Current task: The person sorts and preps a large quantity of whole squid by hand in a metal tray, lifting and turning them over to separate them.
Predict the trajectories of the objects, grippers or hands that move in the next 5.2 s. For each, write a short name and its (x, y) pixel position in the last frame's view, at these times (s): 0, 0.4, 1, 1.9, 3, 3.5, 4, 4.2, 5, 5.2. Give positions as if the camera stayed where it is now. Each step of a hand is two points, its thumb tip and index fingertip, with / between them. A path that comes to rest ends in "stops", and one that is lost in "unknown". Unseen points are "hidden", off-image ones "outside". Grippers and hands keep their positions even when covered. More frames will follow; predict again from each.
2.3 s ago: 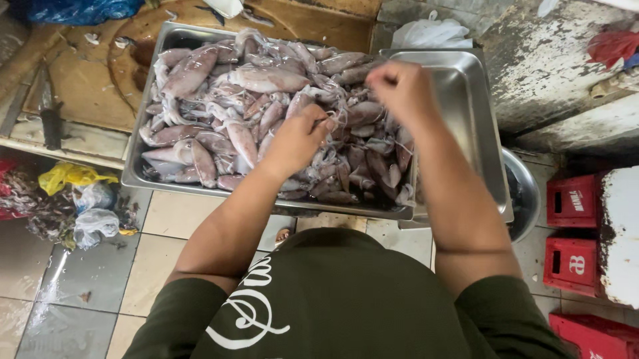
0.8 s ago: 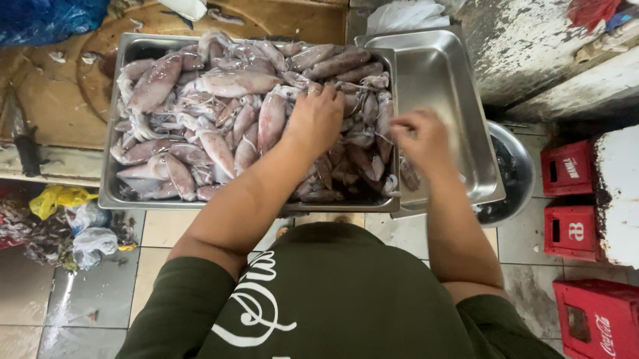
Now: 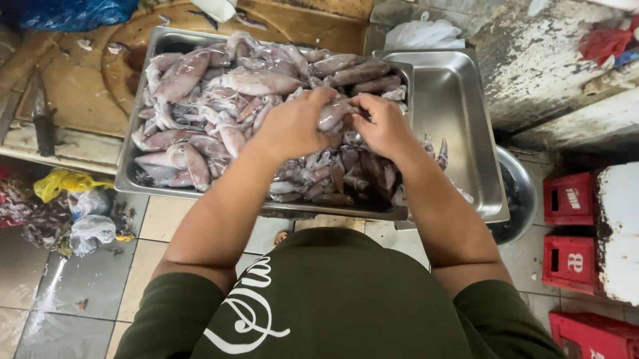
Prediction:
mottled purple squid: (334, 114) (326, 118) (324, 116) (300, 120) (317, 115) (318, 115) (318, 113) (310, 112) (353, 87) (407, 99)
left hand: (331, 139)/(329, 99) (308, 117)/(313, 110) (308, 123)/(312, 113) (301, 133)/(292, 105) (315, 115)/(309, 107) (317, 114)/(309, 110) (315, 118)/(308, 104) (310, 117)/(302, 112) (355, 90)/(350, 71) (389, 129)/(384, 88)
right hand: (351, 116)/(350, 100) (339, 114)/(342, 107) (337, 111)/(342, 113) (342, 104)/(334, 95) (326, 115)/(326, 108) (320, 117)/(323, 110) (329, 111)/(322, 98) (355, 80)/(342, 64) (361, 91)/(346, 60) (436, 91)/(418, 71)

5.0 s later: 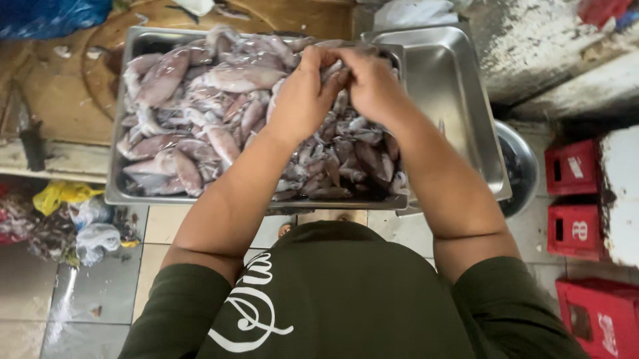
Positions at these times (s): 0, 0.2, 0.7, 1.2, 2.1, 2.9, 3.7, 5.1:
mottled purple squid: (334, 72) (393, 79) (465, 163) hidden hidden hidden hidden hidden
small grey squid: hidden hidden hidden (353, 119) (319, 126) (316, 134) (319, 144) (317, 124)
left hand: (338, 75)/(330, 55) (376, 113)/(366, 71) (359, 122)/(359, 120) (347, 133)/(354, 116) (319, 137)/(312, 124) (327, 145)/(331, 141) (329, 159)/(322, 161) (317, 121)/(322, 133)
right hand: (344, 76)/(324, 44) (421, 68)/(401, 48) (475, 159)/(473, 148) (362, 128)/(359, 109) (326, 132)/(323, 125) (324, 130)/(324, 127) (330, 153)/(325, 147) (325, 123)/(324, 114)

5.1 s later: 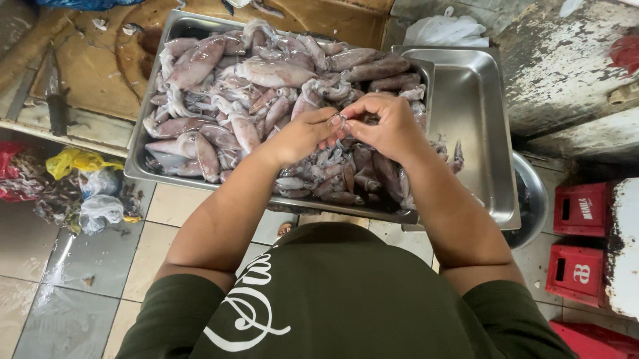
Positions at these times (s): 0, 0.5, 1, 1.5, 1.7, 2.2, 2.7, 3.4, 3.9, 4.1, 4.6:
plump pink squid: hidden hidden hidden hidden hidden hidden (336, 106) (344, 116) stops
left hand: (339, 121)/(342, 134) (340, 119)/(341, 132) (298, 87)/(301, 87) (349, 121)/(340, 113) (377, 119)/(373, 122) (312, 92)/(312, 78) (319, 125)/(316, 106) (331, 131)/(335, 102) (335, 127)/(339, 107) (336, 140)/(341, 117) (333, 132)/(337, 104)
right hand: (347, 124)/(347, 115) (350, 117)/(350, 110) (423, 107)/(423, 97) (457, 52)/(457, 32) (387, 138)/(381, 111) (491, 159)/(497, 150) (389, 138)/(387, 117) (365, 121)/(356, 101) (368, 122)/(367, 113) (367, 126)/(364, 111) (360, 119)/(359, 114)

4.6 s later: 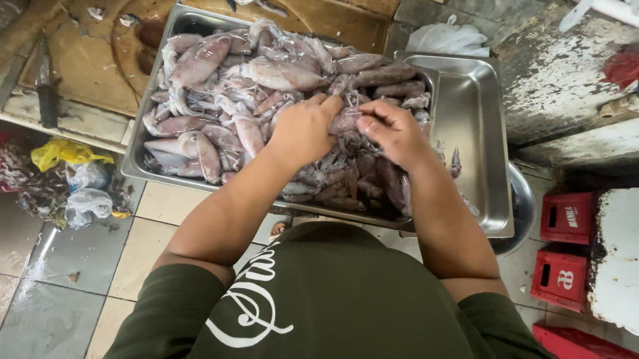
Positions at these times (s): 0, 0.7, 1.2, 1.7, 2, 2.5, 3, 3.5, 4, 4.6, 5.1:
plump pink squid: (344, 122) (339, 124) (343, 120) (324, 120) (322, 109) (326, 110) (326, 117) (326, 121) (325, 119) (293, 104) (351, 70)
left hand: (331, 136)/(336, 109) (325, 119)/(328, 111) (322, 129)/(324, 117) (328, 140)/(323, 106) (323, 129)/(320, 97) (329, 119)/(328, 99) (318, 122)/(324, 102) (318, 126)/(321, 115) (313, 123)/(318, 115) (292, 111)/(290, 95) (354, 81)/(336, 26)
right hand: (358, 124)/(357, 119) (349, 125)/(345, 118) (364, 114)/(366, 114) (433, 54)/(447, 33) (344, 120)/(339, 102) (350, 107)/(340, 109) (333, 123)/(333, 114) (333, 127)/(336, 118) (331, 123)/(331, 113) (388, 45)/(392, 22) (376, 64)/(355, 37)

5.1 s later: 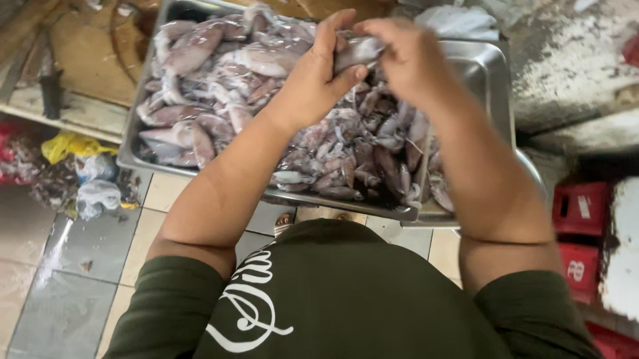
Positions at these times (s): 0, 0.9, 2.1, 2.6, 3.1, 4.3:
plump pink squid: (356, 53) (476, 187) stops
pale pink tapered squid: hidden (306, 32) (332, 104) (336, 108) (339, 104) (346, 100)
left hand: (359, 68)/(342, 10) (302, 68)/(297, 39) (323, 119)/(320, 96) (323, 114)/(324, 107) (323, 116)/(324, 97) (340, 103)/(333, 97)
right hand: (383, 50)/(362, 22) (483, 139)/(491, 129) (352, 99)/(350, 93) (346, 114)/(341, 109) (375, 87)/(376, 91) (355, 106)/(351, 93)

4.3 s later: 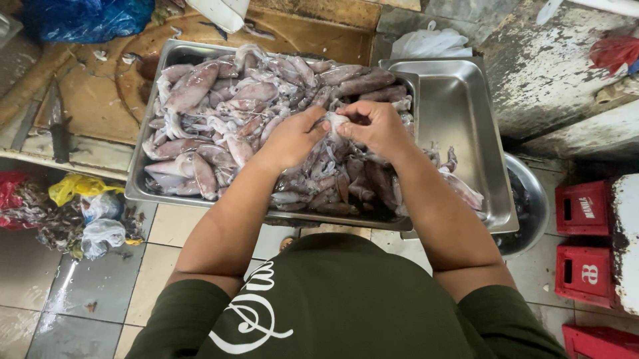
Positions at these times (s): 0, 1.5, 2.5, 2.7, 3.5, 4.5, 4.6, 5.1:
pale pink tapered squid: (333, 123) (327, 109) (448, 194) (456, 162) hidden hidden hidden hidden
long mauve squid: (405, 145) (405, 145) (412, 153) (410, 139) (327, 129) (318, 134) (318, 132) (336, 122)
left hand: (328, 126)/(321, 121) (333, 113)/(332, 105) (412, 169)/(397, 149) (394, 153)/(387, 137) (313, 139)/(316, 118) (328, 147)/(318, 118) (328, 141)/(317, 119) (337, 132)/(336, 114)
right hand: (342, 127)/(338, 115) (398, 64)/(395, 52) (448, 200)/(462, 193) (445, 167)/(460, 151) (345, 124)/(341, 116) (421, 59)/(420, 47) (418, 63)/(420, 42) (351, 124)/(340, 119)

